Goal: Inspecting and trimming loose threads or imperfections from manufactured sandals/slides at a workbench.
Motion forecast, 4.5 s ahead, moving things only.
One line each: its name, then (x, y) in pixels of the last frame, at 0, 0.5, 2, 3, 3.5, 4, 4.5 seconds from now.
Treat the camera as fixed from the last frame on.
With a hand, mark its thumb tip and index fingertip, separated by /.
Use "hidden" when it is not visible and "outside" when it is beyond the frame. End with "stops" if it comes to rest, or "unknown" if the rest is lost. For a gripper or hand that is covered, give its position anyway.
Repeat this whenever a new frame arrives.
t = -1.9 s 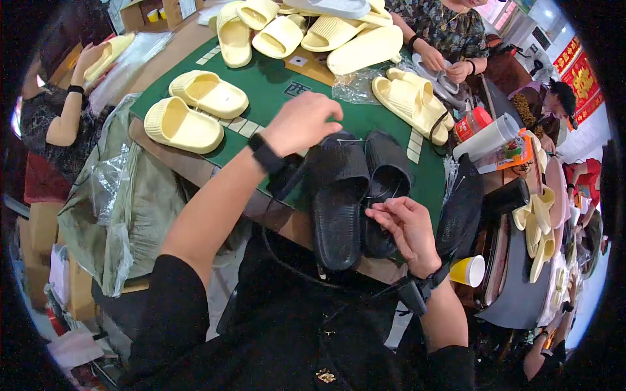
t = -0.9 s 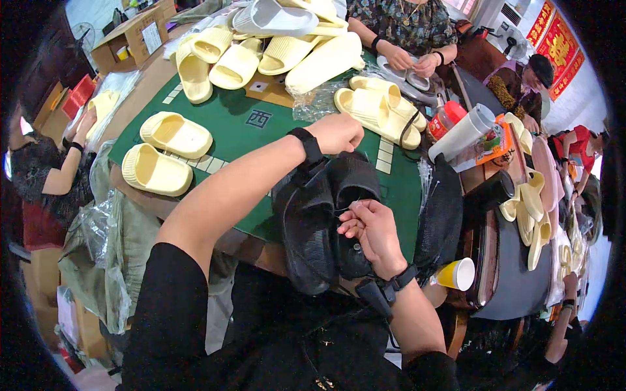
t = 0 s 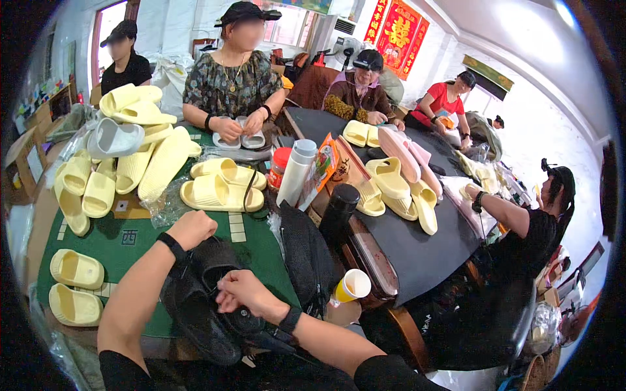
thin clear plastic tie: (214, 283) (180, 241) (174, 257) (181, 251) (177, 258) (183, 254) (189, 253)
left hand: (207, 234)/(206, 235) (175, 248)/(175, 245) (172, 261)/(170, 256) (175, 255)/(174, 255) (172, 257)/(170, 255) (182, 257)/(180, 255) (185, 255)/(183, 253)
right hand: (219, 277)/(219, 287) (187, 245)/(186, 240) (180, 257)/(182, 256) (187, 251)/(188, 249) (182, 257)/(183, 254) (186, 256)/(186, 251) (189, 252)/(191, 250)

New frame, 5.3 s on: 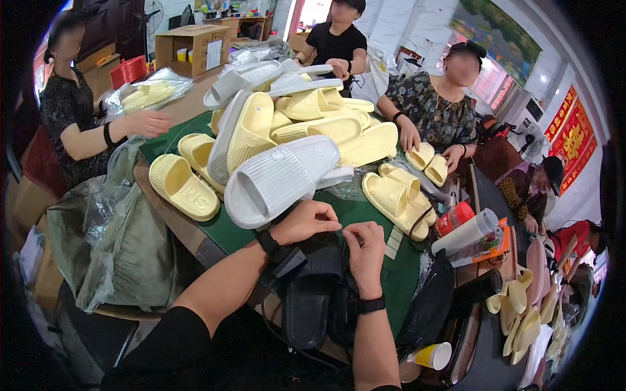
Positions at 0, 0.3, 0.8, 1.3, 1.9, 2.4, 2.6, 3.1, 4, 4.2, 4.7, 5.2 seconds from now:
pair of light gray slides: (286, 179) (286, 179) (286, 179) (286, 179) (286, 179) (286, 179) (270, 158) (234, 120) (228, 134) stops
left hand: (337, 228)/(334, 226) (337, 231)/(334, 228) (338, 227)/(335, 226) (338, 230)/(334, 228) (338, 229)/(334, 227) (336, 215)/(340, 201) (317, 189)/(315, 161) (242, 134)/(246, 120) (337, 219)/(337, 211) (339, 217)/(338, 218) (344, 227)/(342, 224) (345, 220)/(344, 219)

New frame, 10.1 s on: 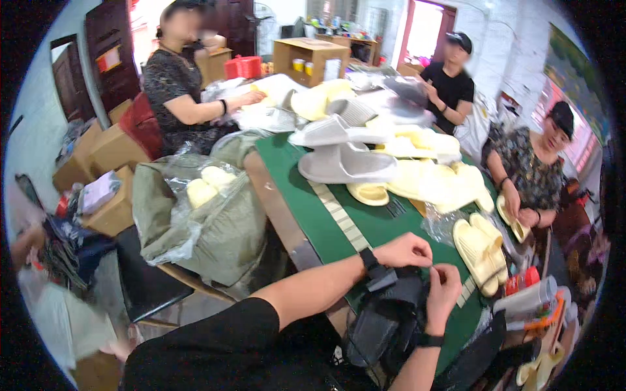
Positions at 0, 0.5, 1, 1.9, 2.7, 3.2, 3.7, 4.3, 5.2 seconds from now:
pair of black slides: (386, 321) (386, 321) (386, 321) (401, 318) (407, 301) (351, 102) (357, 114) stops
left hand: (428, 264)/(428, 262) (436, 240)/(433, 238) (486, 220)/(483, 217) (421, 300)/(431, 272) (422, 289)/(434, 271) (390, 162)/(392, 132) (339, 188)/(346, 172) (350, 233)/(363, 217) (349, 285)/(367, 266)
right hand: (434, 272)/(437, 270) (454, 270)/(465, 259) (440, 262)/(445, 244) (454, 389)/(441, 389) (435, 379)/(425, 380) (418, 385)/(415, 383) unknown

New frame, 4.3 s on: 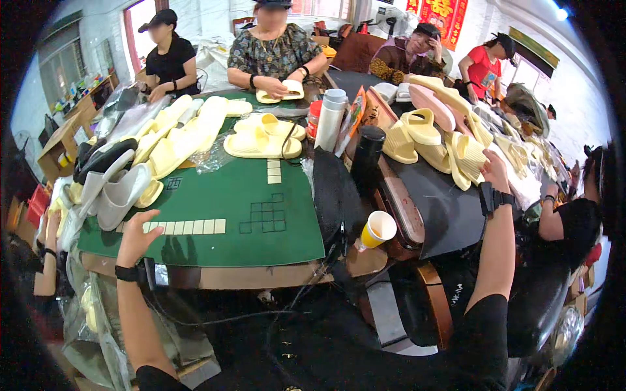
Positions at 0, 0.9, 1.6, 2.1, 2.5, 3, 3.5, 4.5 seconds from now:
pair of pale yellow slides: (465, 158) hidden (215, 227) (233, 225) (230, 228) (227, 228) stops
thin clear plastic tie: hidden hidden (180, 210) (232, 207) (271, 204) (280, 218) (290, 223) (287, 237)
left hand: (159, 231)/(154, 213) (179, 259)/(176, 236) (170, 270)/(165, 249) (197, 233)/(185, 205) (198, 232)/(199, 199) (185, 232)/(179, 204) (177, 275)/(170, 256) (237, 289)/(232, 261)

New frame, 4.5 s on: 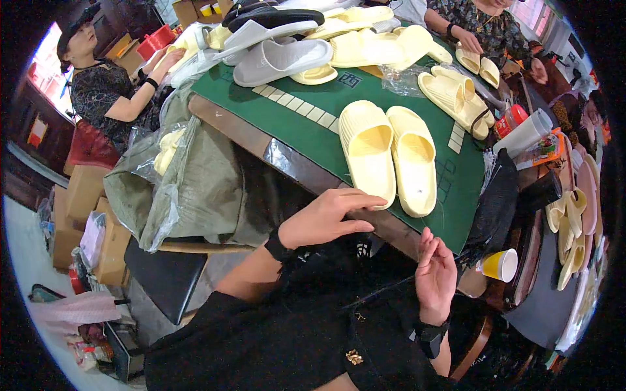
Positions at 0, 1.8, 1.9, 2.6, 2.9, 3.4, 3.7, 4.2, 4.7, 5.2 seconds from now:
thin clear plastic tie: (440, 210) (404, 165) (403, 161) (404, 158) (402, 157) (401, 149) stops
left hand: (369, 229)/(386, 200) (329, 177)/(332, 159) (324, 173)/(326, 155) (345, 113)/(337, 110) (348, 113)/(341, 111) (374, 95)/(371, 94) (389, 105)/(386, 101) (384, 101)/(384, 99) (374, 112)/(371, 107) (367, 103)/(364, 97)
right hand: (442, 243)/(436, 240) (429, 168)/(421, 170) (426, 162)/(418, 165) (413, 155)/(412, 163) (410, 152)/(410, 163) stops

